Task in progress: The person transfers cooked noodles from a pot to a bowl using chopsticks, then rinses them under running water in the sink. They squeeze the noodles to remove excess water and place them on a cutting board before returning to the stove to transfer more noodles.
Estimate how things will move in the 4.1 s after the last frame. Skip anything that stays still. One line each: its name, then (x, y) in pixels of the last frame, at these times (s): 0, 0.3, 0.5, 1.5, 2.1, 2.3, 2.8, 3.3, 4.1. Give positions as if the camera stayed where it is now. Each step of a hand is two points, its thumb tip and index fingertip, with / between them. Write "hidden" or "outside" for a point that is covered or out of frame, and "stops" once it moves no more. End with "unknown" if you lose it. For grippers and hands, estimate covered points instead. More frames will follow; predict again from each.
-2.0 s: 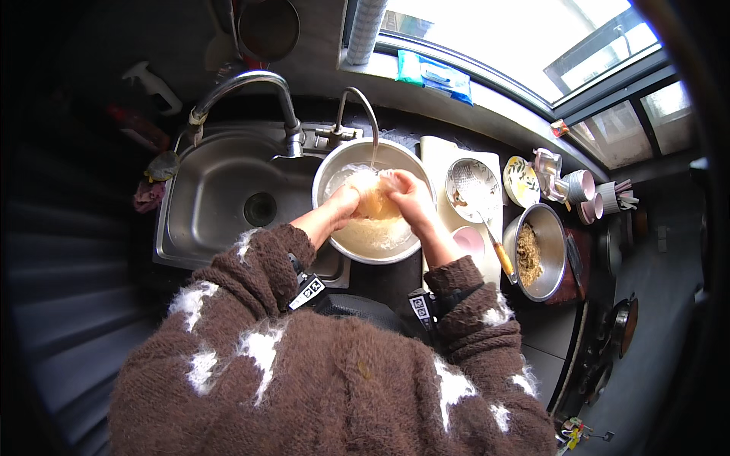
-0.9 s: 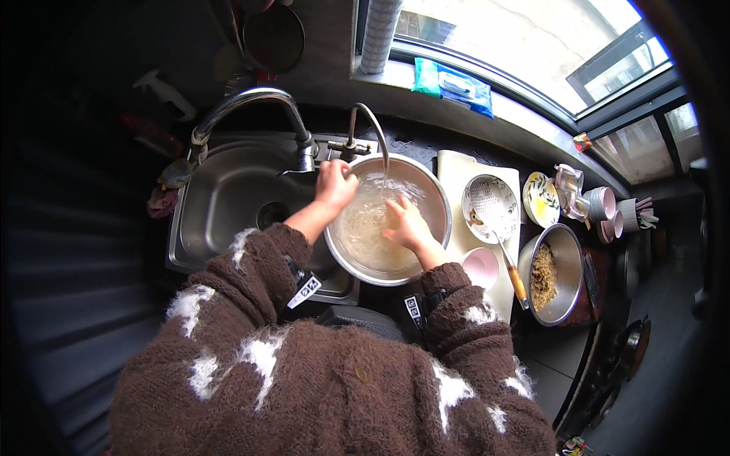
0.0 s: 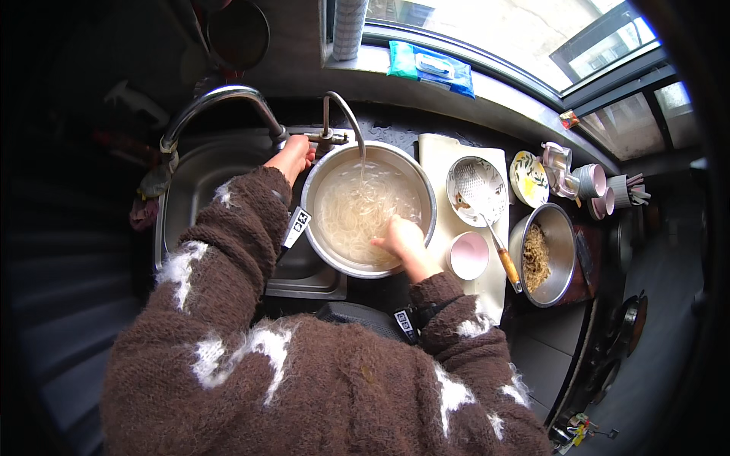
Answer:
bundle of white noodles: (365, 214) (366, 212) (371, 211) (370, 212) (369, 199) (367, 202) (366, 225) (370, 216) (383, 195)
left hand: (303, 137)/(311, 144) (317, 132)/(320, 136) (315, 143)/(313, 133) (357, 226)/(362, 187) (369, 201)/(364, 178) (368, 216)/(362, 194) (348, 245)/(361, 205) (362, 217)/(365, 205) (363, 161)/(385, 161)
right hand: (376, 243)/(394, 223) (359, 243)/(374, 217) (354, 247)/(365, 213) (375, 228)/(376, 186) (366, 209)/(372, 177) (370, 228)/(376, 192) (380, 249)/(377, 210) (367, 221)/(366, 203) (388, 195)/(380, 165)

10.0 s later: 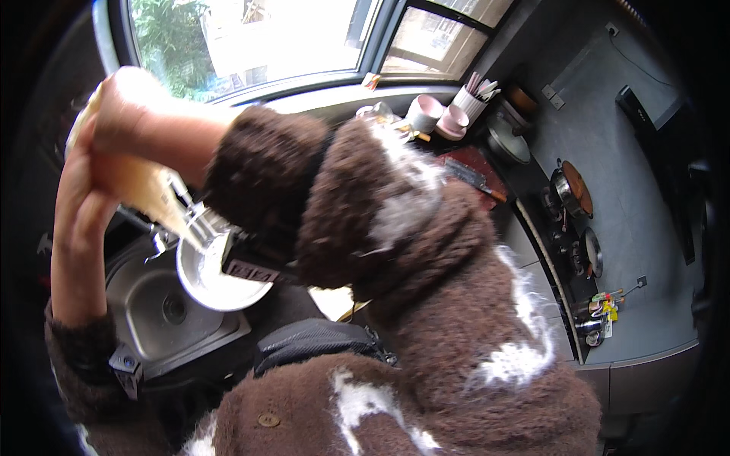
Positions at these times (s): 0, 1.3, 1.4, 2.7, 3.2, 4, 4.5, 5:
stainless steel basin: (224, 269) (224, 269) (224, 269) (224, 269) (224, 269) (224, 269) (199, 262) (220, 252)
bundle of white noodles: (128, 171) (517, 132) (508, 135) (486, 147) (450, 195) (454, 181) stops
left hand: (98, 117)/(115, 104) (517, 96)/(511, 97) (509, 106)/(504, 108) (487, 132)/(486, 136) (445, 191)/(433, 180) (462, 166)/(461, 154) (215, 300)/(213, 302) (228, 297)/(221, 287)

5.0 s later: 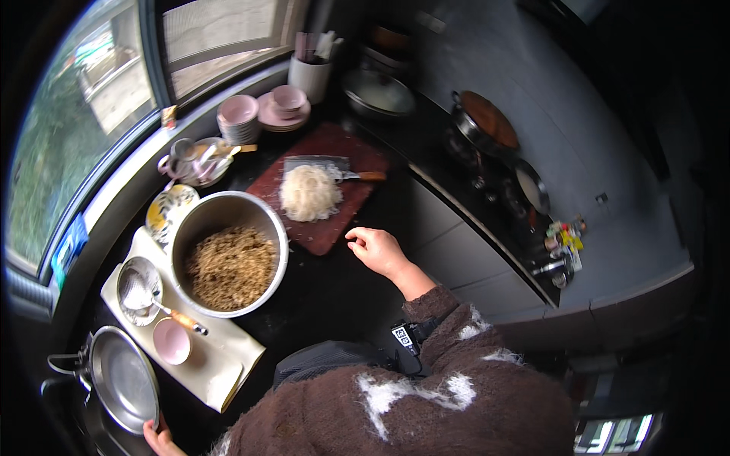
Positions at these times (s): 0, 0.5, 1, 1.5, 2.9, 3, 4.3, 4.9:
stainless steel basin: (124, 380) (125, 357) (265, 246) (398, 175) (498, 187) (498, 187) (495, 195) (503, 201)
red-brown chopsticks: hidden (506, 133) (506, 133) hidden (550, 193) (550, 192) (540, 183) (546, 180)
left hand: (145, 417)/(140, 406) (163, 426)/(154, 409) (266, 315)/(264, 304) (386, 198)/(386, 196) (490, 202)/(488, 200) (490, 202)/(488, 200) (483, 212)/(479, 211) (488, 219)/(487, 219)
right hand: (351, 245)/(350, 238) (494, 248)/(494, 243) (513, 170)/(517, 155) (523, 143)/(523, 142) (541, 190)/(541, 195) (540, 189)/(540, 195) (544, 193)/(540, 190) (552, 191)/(548, 188)

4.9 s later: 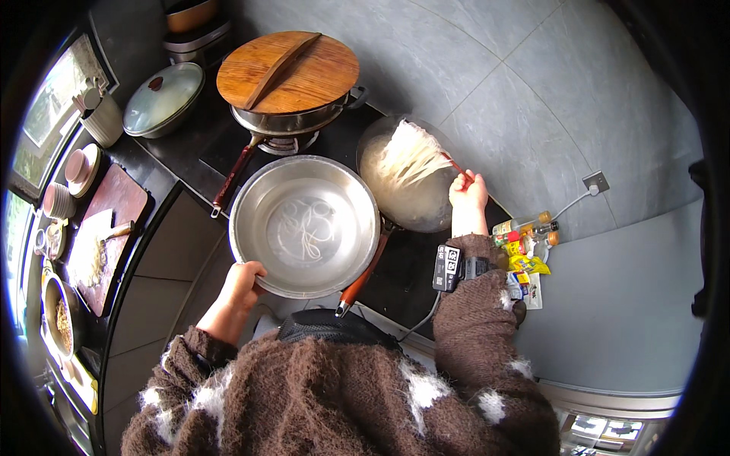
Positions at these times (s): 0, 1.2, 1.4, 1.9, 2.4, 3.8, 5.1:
red-brown chopsticks: (447, 158) (421, 144) (387, 174) (393, 197) (413, 180) (420, 172) (359, 228)
batch of cooked white noodles: (409, 156) (374, 152) (334, 182) (316, 218) (330, 220) (333, 214) (327, 218)
left hand: (262, 268)/(266, 265) (268, 256)/(271, 249) (268, 255)/(270, 250) (268, 253)/(272, 251) (268, 257)/(272, 254) (266, 256)/(270, 250) (270, 253)/(274, 247)
right hand: (479, 175)/(467, 171) (475, 144)/(463, 150) (429, 160)/(414, 171) (422, 182)/(416, 186) (427, 175)/(424, 175) (451, 190)/(441, 187) (382, 212)/(378, 218)

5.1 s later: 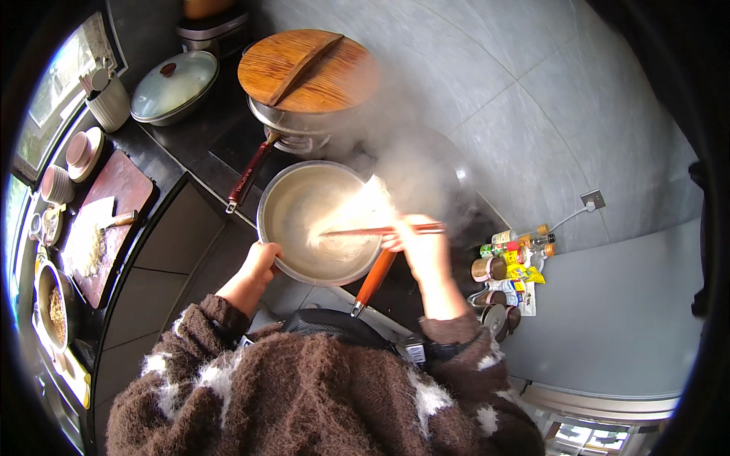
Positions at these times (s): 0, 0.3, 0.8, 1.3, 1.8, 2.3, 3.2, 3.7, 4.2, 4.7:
red-brown chopsticks: (382, 230) (469, 215) (426, 204) (417, 195) (410, 192) (368, 223) (431, 207) (441, 218) (414, 222) (425, 249)
right hand: (399, 216)/(394, 222) (491, 209)/(486, 212) (441, 190)/(430, 200) (453, 205)/(438, 202) (445, 199)/(436, 203) (403, 195)/(390, 214) (434, 193)/(429, 195) (469, 208)/(453, 214) (452, 210)/(437, 220) (423, 264)/(423, 252)

